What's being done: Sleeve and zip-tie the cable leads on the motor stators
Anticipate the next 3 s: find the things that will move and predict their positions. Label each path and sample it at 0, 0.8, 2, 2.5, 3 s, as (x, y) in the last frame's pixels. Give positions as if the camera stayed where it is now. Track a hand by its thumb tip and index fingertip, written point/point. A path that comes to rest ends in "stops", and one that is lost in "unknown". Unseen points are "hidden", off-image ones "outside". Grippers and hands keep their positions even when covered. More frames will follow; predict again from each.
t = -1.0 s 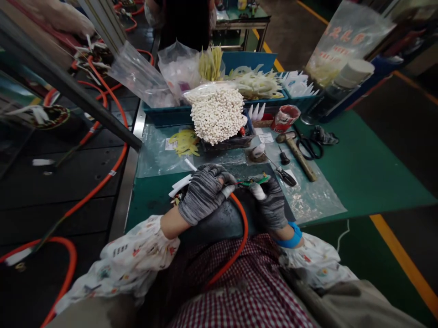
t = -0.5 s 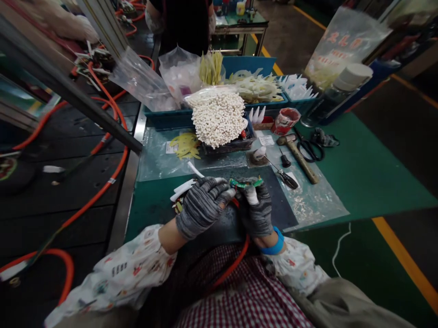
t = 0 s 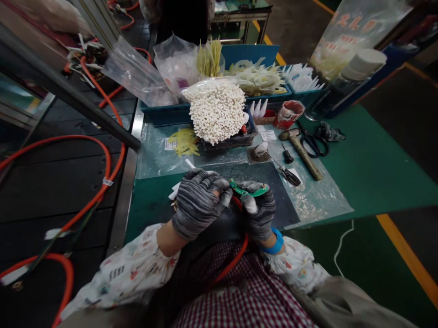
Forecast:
motor stator with orange cable: (202, 202) (202, 201) (189, 204) (195, 209) (194, 212)
left hand: (228, 187)/(227, 185) (219, 192)/(225, 183) (165, 168)/(183, 180) (185, 199)/(192, 186) (178, 218)/(180, 194)
right hand: (240, 191)/(245, 191) (241, 186)/(236, 186) (185, 209)/(184, 200) (193, 226)/(183, 221) (193, 230)/(182, 229)

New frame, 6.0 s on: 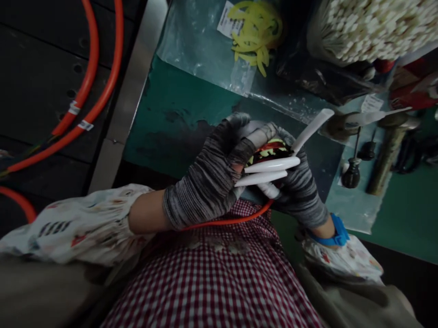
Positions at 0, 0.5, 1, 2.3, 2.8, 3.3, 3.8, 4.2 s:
motor stator with orange cable: (266, 162) (261, 157) (240, 138) (239, 139) (238, 139) (240, 139) (242, 140) (237, 139)
white zip tie: hidden hidden hidden (278, 172) (280, 174) (263, 183) (245, 155) (244, 164)
left hand: (252, 183)/(287, 136) (247, 174)/(269, 125) (231, 147)/(240, 129) (234, 164)/(237, 153) (234, 165)/(236, 153) (238, 164)/(238, 153) (241, 163)/(243, 152) (239, 164)/(245, 154)

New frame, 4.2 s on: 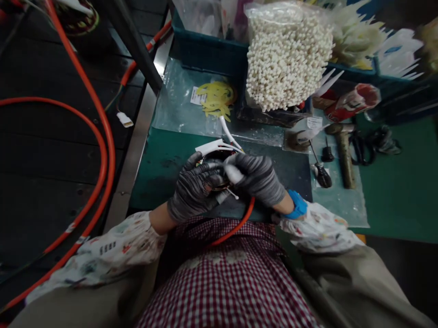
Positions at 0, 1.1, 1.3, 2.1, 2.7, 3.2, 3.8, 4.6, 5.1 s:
white zip tie: (229, 189) (228, 182) (231, 180) (239, 171) (243, 159) (244, 160) (244, 160) (245, 161) (246, 165)
white zip tie: hidden hidden hidden hidden hidden (244, 197) (230, 212) (222, 198) (220, 192)
left hand: (227, 189)/(229, 180) (226, 188)/(224, 180) (226, 186)/(227, 178) (212, 195)/(209, 191) (218, 191)/(214, 185) (216, 192)/(217, 188) (220, 195)/(216, 187) (220, 196)/(220, 187) (219, 199)/(219, 190)
right hand: (221, 166)/(221, 167) (227, 203)/(222, 201) unknown

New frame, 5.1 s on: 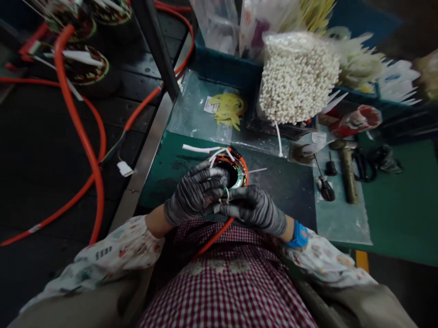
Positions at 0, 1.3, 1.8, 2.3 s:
motor stator with orange cable: (227, 173) (223, 177) (220, 178) (225, 211)
white zip tie: (253, 170) (245, 181) (244, 185) (250, 236)
white zip tie: (227, 195) (210, 202) (209, 200) (224, 250)
small white glue bottle: (310, 149) (311, 149) (288, 195) (232, 233)
left hand: (225, 201)/(225, 193) (226, 162)/(225, 155) (226, 165)/(224, 160) (212, 226)/(230, 196)
right hand: (224, 208)/(222, 202) (312, 151)/(315, 144) (282, 193)/(285, 193) (229, 238)/(221, 224)

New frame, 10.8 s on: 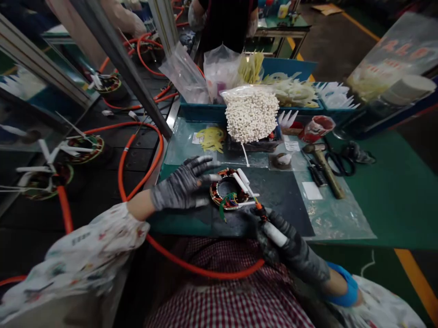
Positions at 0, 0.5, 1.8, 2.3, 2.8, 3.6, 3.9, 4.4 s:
left hand: (206, 195)/(214, 184) (212, 212)/(209, 208) (236, 212)/(247, 198) unknown

